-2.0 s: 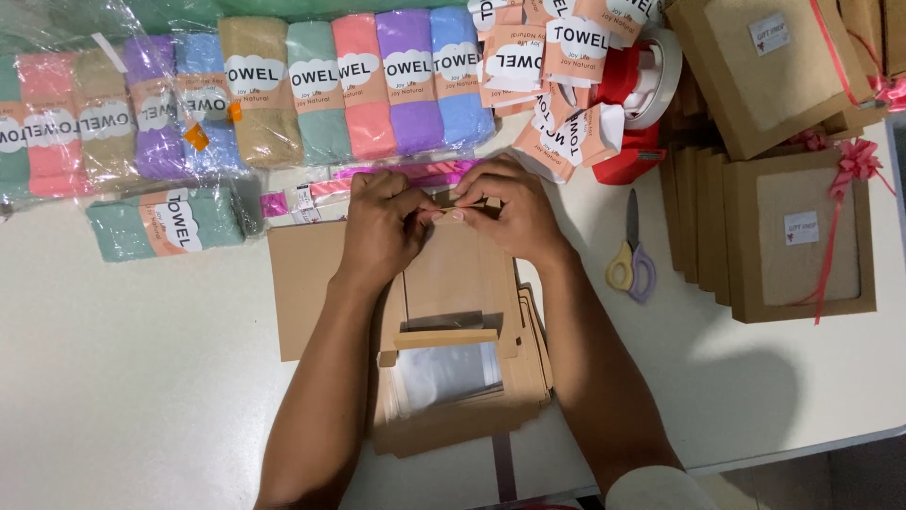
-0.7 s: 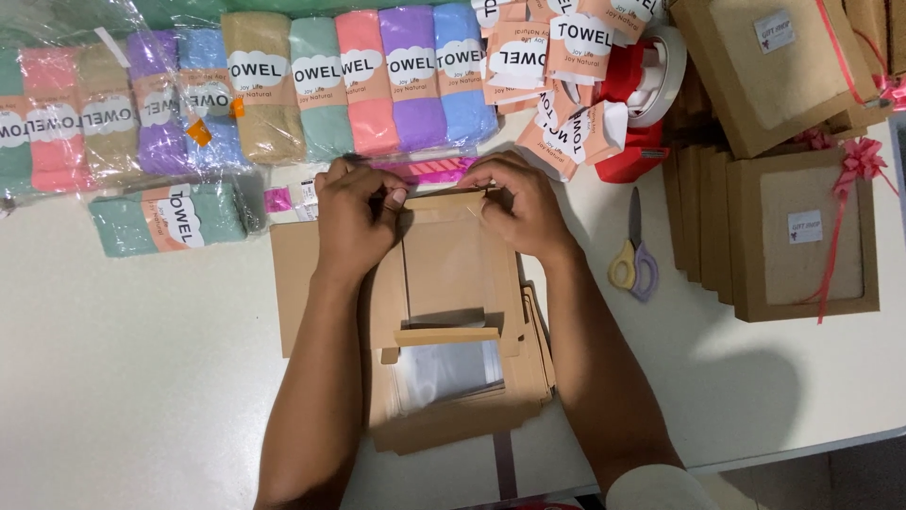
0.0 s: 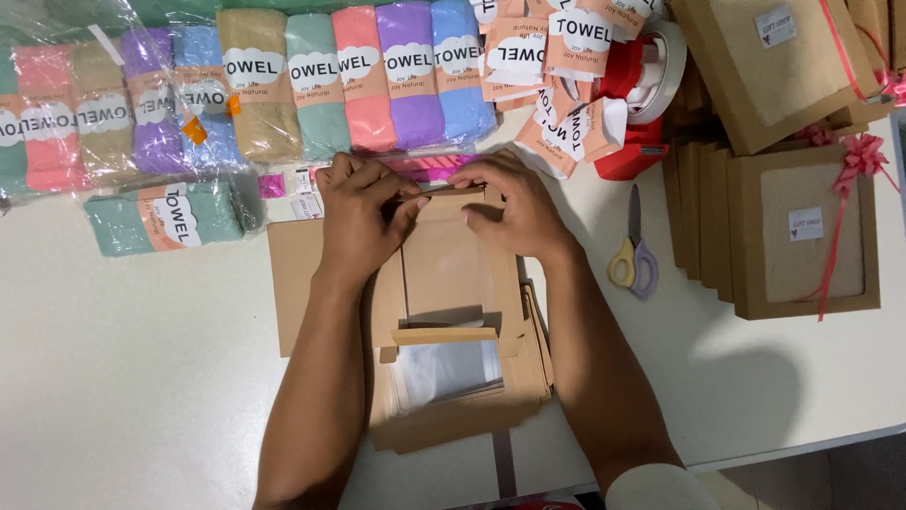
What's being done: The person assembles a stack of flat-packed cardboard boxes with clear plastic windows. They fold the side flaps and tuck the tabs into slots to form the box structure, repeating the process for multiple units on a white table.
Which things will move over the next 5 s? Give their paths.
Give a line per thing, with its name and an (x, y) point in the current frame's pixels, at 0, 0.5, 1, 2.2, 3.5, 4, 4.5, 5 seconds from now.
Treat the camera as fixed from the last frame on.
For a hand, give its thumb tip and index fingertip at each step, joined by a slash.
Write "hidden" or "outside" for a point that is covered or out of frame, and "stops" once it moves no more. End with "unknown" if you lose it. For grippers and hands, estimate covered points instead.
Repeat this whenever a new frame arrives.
left hand: (423, 199)/(415, 198) (424, 196)/(413, 197) (424, 196)/(415, 198) (431, 208)/(413, 197) (418, 216)/(417, 210) stops
right hand: (470, 213)/(452, 180) (464, 223)/(445, 179) (475, 216)/(449, 179) (481, 208)/(450, 181) (483, 213)/(449, 183) (483, 214)/(447, 183) (483, 213)/(453, 181) (491, 198)/(467, 180)

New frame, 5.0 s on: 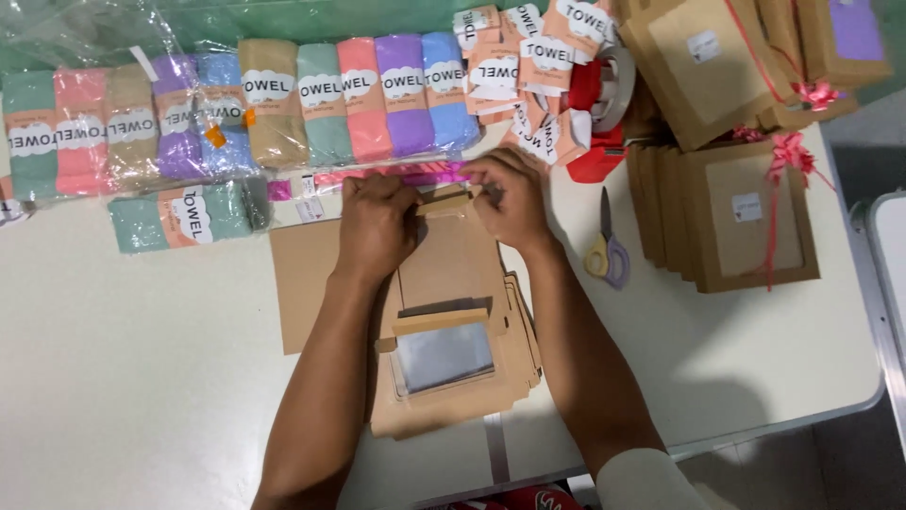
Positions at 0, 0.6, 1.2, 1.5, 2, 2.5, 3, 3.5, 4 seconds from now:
brown cardboard box blank with clear window: (401, 273) (408, 277) (406, 281) (404, 282) (406, 288) (419, 291) (433, 296) stops
left hand: (420, 214)/(418, 206) (416, 211)/(418, 204) (416, 218)/(420, 208) (415, 224)/(419, 213) (424, 222)/(419, 218) (423, 234)/(422, 217) (427, 252)/(426, 217) (425, 255)/(426, 223) (425, 257)/(424, 234)
right hand: (481, 192)/(459, 175) (457, 221)/(451, 191) (466, 204)/(453, 192) (468, 205)/(455, 194) (464, 207)/(458, 206) (467, 212)/(459, 208) (466, 207)/(458, 218) (462, 213)/(454, 218) (462, 215)/(440, 218)

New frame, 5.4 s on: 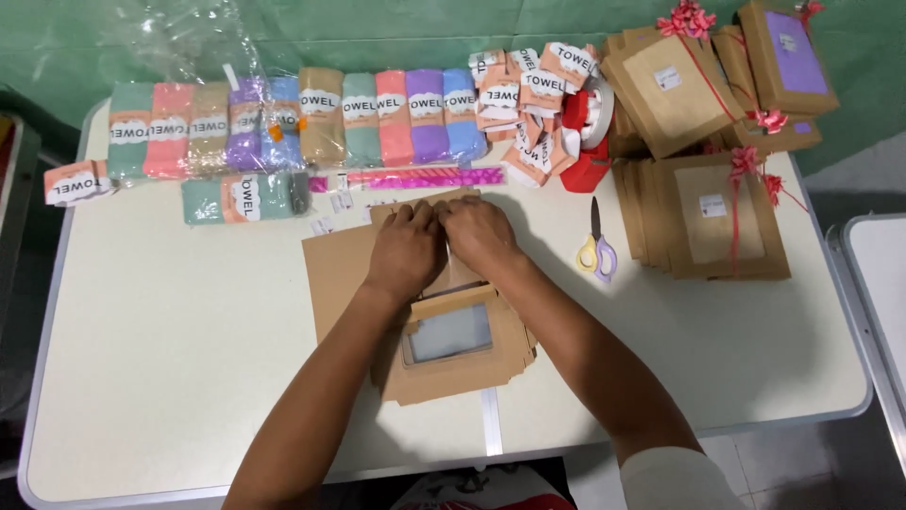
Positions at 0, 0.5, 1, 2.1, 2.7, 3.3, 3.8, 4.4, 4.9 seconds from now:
right hand: (445, 218)/(450, 226) (443, 214)/(447, 218) (447, 213)/(442, 211) (448, 221)/(439, 216) (458, 227)/(441, 219) (446, 224)/(439, 219) (446, 223)/(440, 222) (481, 221)/(462, 222) (475, 216)/(460, 210)

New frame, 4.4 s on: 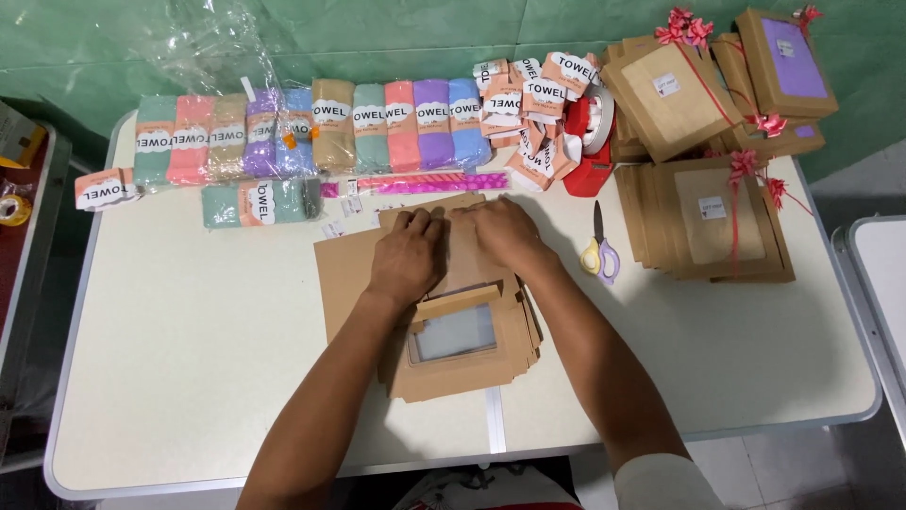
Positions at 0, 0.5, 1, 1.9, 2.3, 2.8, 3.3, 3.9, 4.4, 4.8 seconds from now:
brown cardboard box blank with clear window: (440, 282) (428, 277) (411, 266) (419, 257) (434, 266) (445, 274) stops
left hand: (434, 256)/(438, 228) (435, 234)/(434, 220) (423, 206)/(422, 203) (355, 200)/(360, 201) (350, 223)/(360, 223) (372, 246)/(360, 218) (381, 206)/(372, 189) (378, 203)/(372, 182) (380, 204)/(377, 187) (389, 203)/(382, 189)
right hand: (486, 224)/(467, 225) (480, 219)/(466, 213) (503, 189)/(494, 180) (478, 214)/(484, 200) (498, 205)/(504, 164) (500, 201)/(505, 155) (503, 206)/(494, 169) (491, 199)/(496, 178) (496, 192)/(505, 181) (496, 189)/(506, 174)

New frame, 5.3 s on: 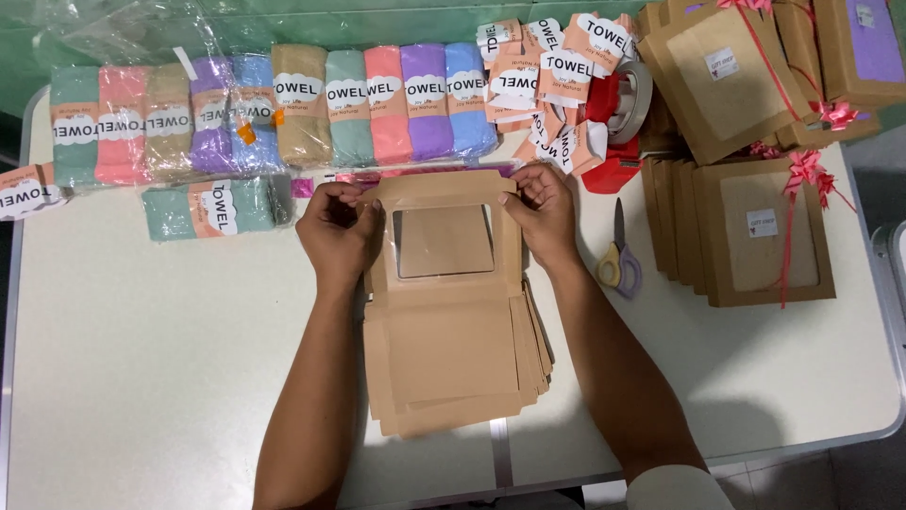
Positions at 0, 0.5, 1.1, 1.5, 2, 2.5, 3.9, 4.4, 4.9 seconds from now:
brown cardboard box blank with clear window: (446, 290) (449, 289) (452, 290) (449, 295) (456, 300) (458, 304) stops
left hand: (376, 206)/(362, 195) (376, 206)/(366, 196) (363, 204)/(375, 190) (358, 202)/(361, 188) (375, 210)/(380, 190) (369, 212)/(386, 198) (386, 205)/(382, 221) (392, 211)/(381, 231) (402, 239)/(393, 230)
right hand: (501, 194)/(517, 175) (522, 186)/(508, 189) (515, 190)/(506, 177) (517, 185)/(512, 180) (503, 187)/(503, 174) (502, 190)/(512, 170) (497, 199)/(506, 178) (496, 200)/(498, 181) (499, 194)/(502, 184)

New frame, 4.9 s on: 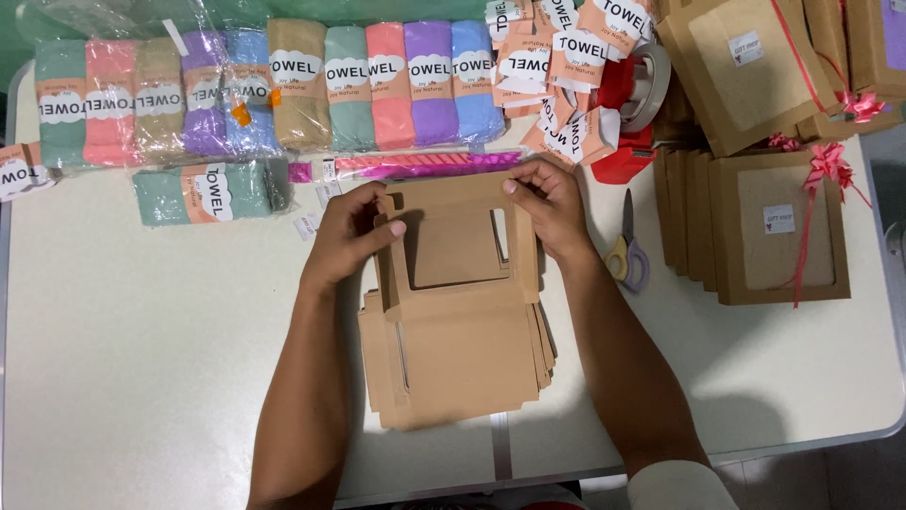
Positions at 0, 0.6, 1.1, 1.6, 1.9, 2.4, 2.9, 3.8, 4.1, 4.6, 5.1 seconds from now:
brown cardboard box blank with clear window: (460, 299) (448, 288) (447, 284) (449, 288) stops
left hand: (404, 228)/(394, 218) (370, 182)/(384, 204) (359, 177)/(375, 193) (381, 182)/(385, 198) (382, 186)/(384, 201) (386, 190)/(387, 206) (389, 183)/(387, 203) (403, 209)/(382, 207) (396, 202)/(384, 204) (373, 195)/(389, 173) (392, 196)/(392, 171)
right hand: (505, 183)/(508, 172) (509, 176)/(507, 167) (519, 169)/(505, 162) (506, 173)/(508, 186) (503, 176)/(507, 190) (505, 179)/(511, 194) (501, 181)/(508, 190) (501, 180)/(509, 188) (498, 183)/(511, 187) (517, 175)/(512, 177) (501, 184)/(501, 161)

